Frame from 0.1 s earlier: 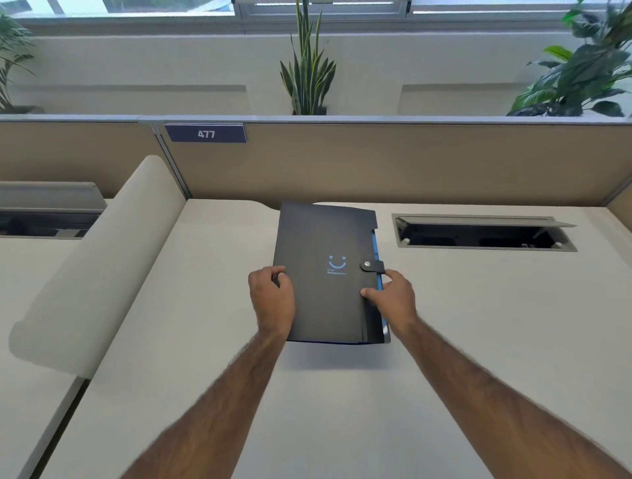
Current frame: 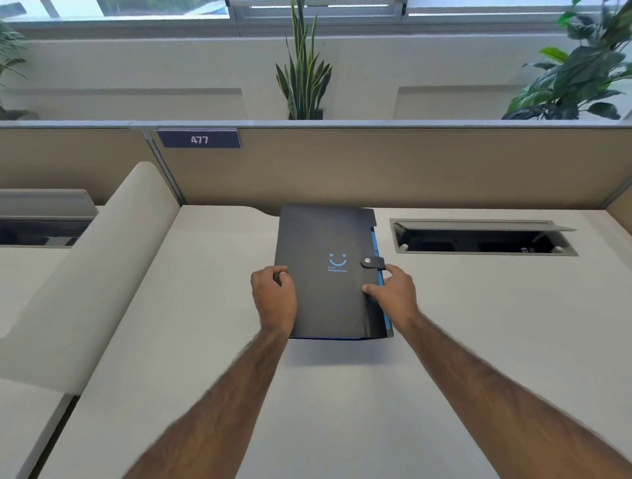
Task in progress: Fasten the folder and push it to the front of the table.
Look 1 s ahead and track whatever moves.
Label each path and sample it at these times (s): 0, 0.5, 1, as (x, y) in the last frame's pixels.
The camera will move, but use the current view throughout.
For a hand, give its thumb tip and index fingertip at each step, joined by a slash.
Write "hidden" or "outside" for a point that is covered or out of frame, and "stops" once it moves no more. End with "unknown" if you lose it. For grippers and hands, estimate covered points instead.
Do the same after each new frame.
black folder with blue smiley: (331, 273) (338, 254) (337, 257)
left hand: (279, 276)/(287, 269) (303, 257)/(306, 256) (316, 271)/(310, 263)
right hand: (360, 286)/(377, 269) (365, 265)/(382, 247) (368, 269)/(377, 259)

